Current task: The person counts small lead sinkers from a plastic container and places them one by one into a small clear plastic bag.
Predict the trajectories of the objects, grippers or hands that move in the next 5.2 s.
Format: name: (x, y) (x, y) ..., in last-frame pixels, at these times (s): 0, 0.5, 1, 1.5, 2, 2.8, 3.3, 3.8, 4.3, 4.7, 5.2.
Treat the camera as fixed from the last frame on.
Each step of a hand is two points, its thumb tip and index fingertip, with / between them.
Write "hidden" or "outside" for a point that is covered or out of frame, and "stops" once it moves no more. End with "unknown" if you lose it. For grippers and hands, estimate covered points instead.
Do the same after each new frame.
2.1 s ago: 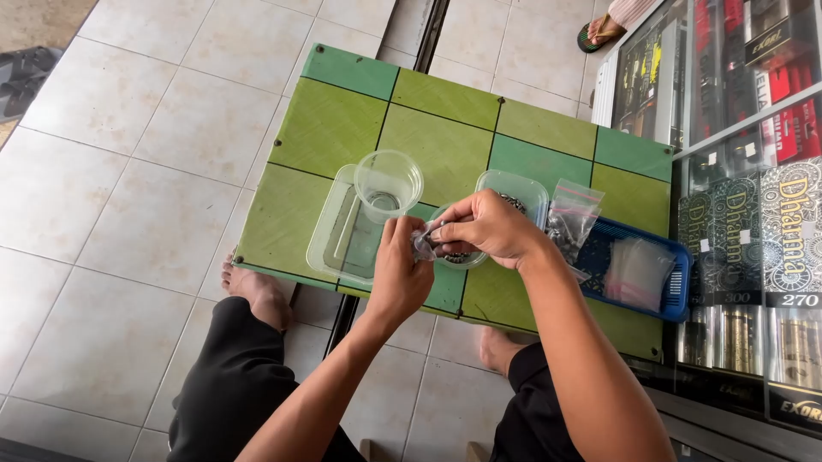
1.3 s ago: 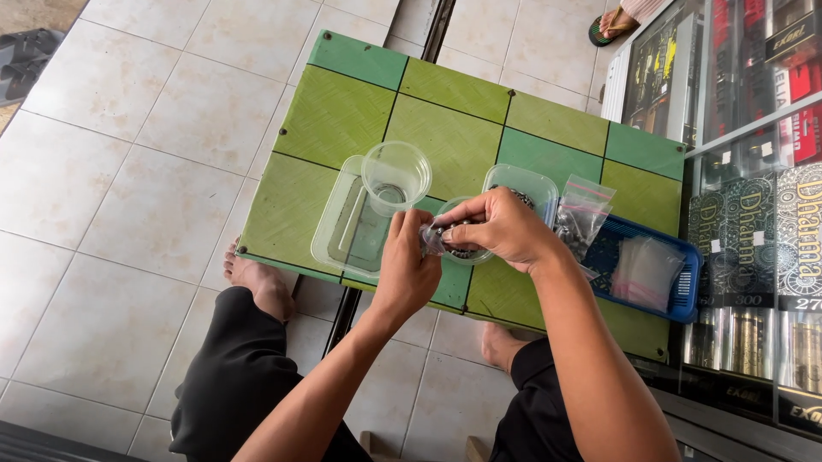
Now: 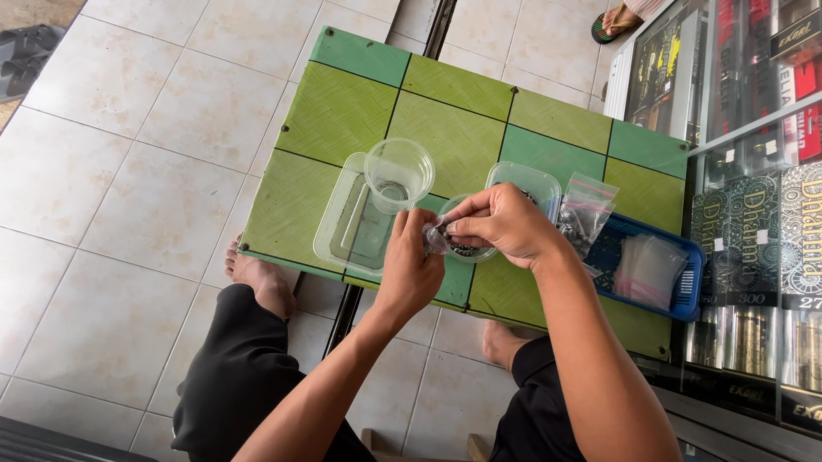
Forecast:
right hand: (449, 231)/(445, 222) (442, 233)/(441, 219) (445, 234)/(443, 219) (446, 234)/(442, 220) (442, 233)/(441, 221) (450, 220)/(443, 209) (446, 228)/(445, 212) (450, 211)/(446, 204) (460, 240)/(452, 238) (458, 241)/(456, 243) (462, 247)/(466, 251)

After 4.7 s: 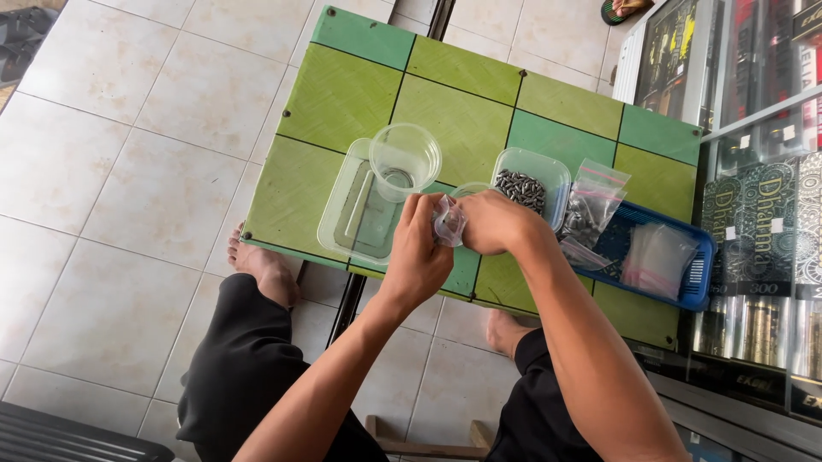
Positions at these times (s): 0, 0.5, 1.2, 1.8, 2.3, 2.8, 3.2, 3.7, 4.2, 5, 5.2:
handful of round lead sinkers: hidden hidden (460, 215) (480, 196) (456, 216) (450, 219) (452, 216) (452, 219) (451, 221) (448, 224) hidden
right hand: (464, 231)/(462, 232) (468, 236)/(472, 241) (462, 230)/(462, 236) (477, 204)/(475, 191) (456, 220)/(453, 207) (447, 219)/(447, 212) (453, 226)/(449, 213) (451, 232)/(447, 214) (450, 216)/(447, 213) (452, 224)/(444, 214) (450, 222)/(453, 213)

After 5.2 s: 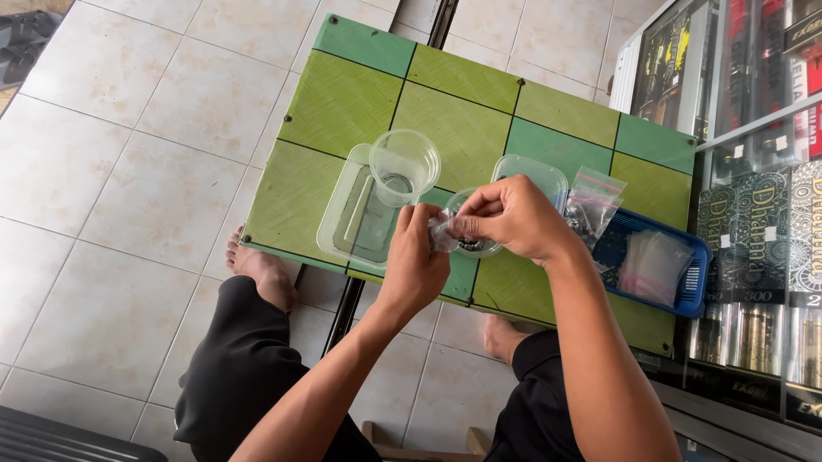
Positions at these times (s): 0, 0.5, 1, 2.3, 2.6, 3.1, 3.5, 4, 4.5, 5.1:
small clear zip bag: (442, 235) (441, 235) (526, 225) (642, 220) (637, 210) stops
small clear zip bag: hidden hidden hidden hidden hidden hidden (680, 265) (629, 256) (541, 240) (506, 233)
left hand: (433, 246)/(441, 221) (436, 244)/(435, 219) (516, 206)/(518, 209) (617, 307)/(626, 293) (612, 308)/(618, 294) (603, 314)/(617, 293) (633, 315)/(634, 293) (624, 248)/(625, 225) (546, 237)/(543, 215) (485, 215)/(495, 207)
right hand: (451, 226)/(454, 218) (459, 260)/(455, 238) (550, 224)/(547, 195) (648, 211)/(640, 213) (648, 197)/(650, 195) (675, 263)/(668, 250) (683, 266)/(679, 251) (638, 228)/(635, 226) (541, 212)/(538, 204) (510, 228)/(520, 214)

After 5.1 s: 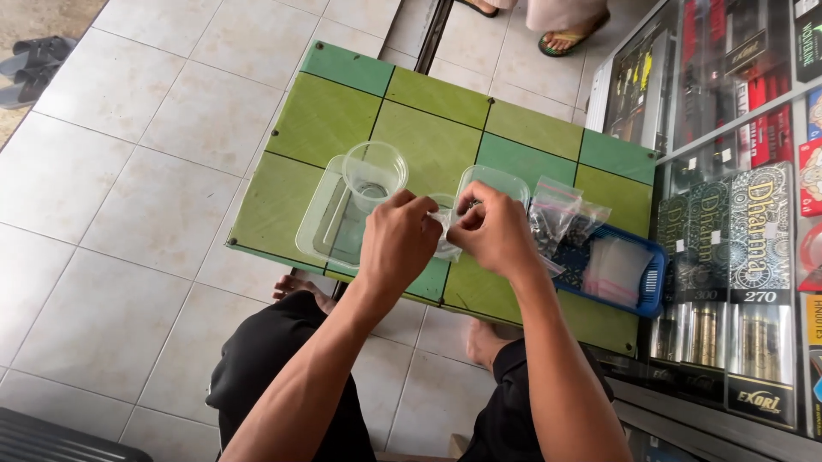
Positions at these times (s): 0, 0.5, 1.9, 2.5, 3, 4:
small clear zip bag: (444, 236) (430, 232) (409, 216) (401, 224) (405, 224) (405, 218)
left hand: (424, 220)/(435, 212) (442, 267)/(428, 193) (421, 226)/(408, 195) (409, 242)/(409, 198) (414, 242)/(414, 205) (403, 236)/(406, 215)
right hand: (447, 231)/(457, 219) (453, 230)/(435, 235) (419, 213)/(416, 214) (422, 235)/(425, 246) (428, 234)/(434, 240) (427, 228)/(430, 237)

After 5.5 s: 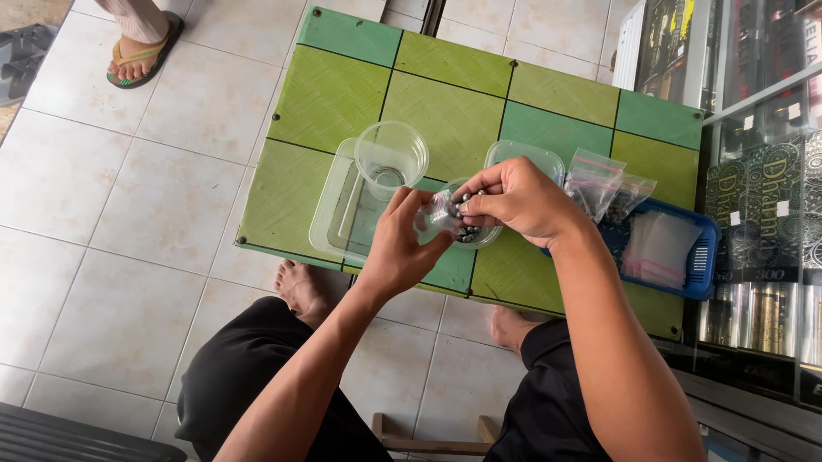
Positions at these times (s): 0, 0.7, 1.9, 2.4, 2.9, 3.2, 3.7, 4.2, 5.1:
handful of round lead sinkers: (467, 198) (459, 202) (450, 208) (451, 209) (452, 207) (453, 208) (453, 210) (453, 213) hidden
right hand: (460, 210)/(456, 199) (459, 209)/(453, 205) (450, 215)/(443, 203) (450, 207)/(442, 201) (448, 207)/(447, 208) (454, 205)/(442, 203) (454, 213)/(442, 202) (458, 208)/(443, 210) (454, 212)/(444, 197)

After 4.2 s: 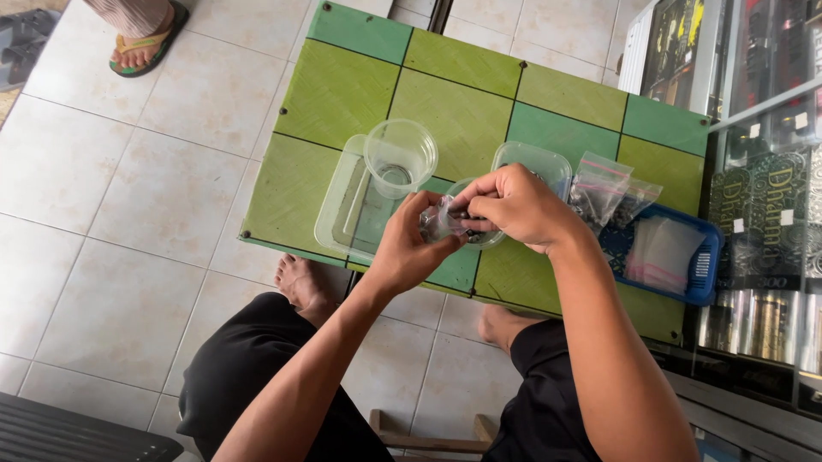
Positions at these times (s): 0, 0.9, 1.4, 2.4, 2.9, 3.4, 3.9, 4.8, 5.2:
small clear zip bag: (438, 219) (440, 217) (435, 221) (419, 212) (424, 220) (430, 214) stops
left hand: (460, 240)/(450, 211) (460, 236)/(452, 209) (457, 239)/(449, 210) (436, 238)/(425, 208) (443, 242)/(433, 217) (443, 231)/(436, 220) (446, 227)/(439, 219) (447, 230)/(432, 214) (451, 238)/(432, 192)
right hand: (465, 209)/(450, 210) (461, 213)/(451, 198) (443, 204)/(447, 200) (417, 236)/(421, 234) (459, 185)/(469, 222) (457, 211)/(468, 224) (454, 217)/(459, 226) (451, 224)/(465, 229) (457, 220)/(470, 232)

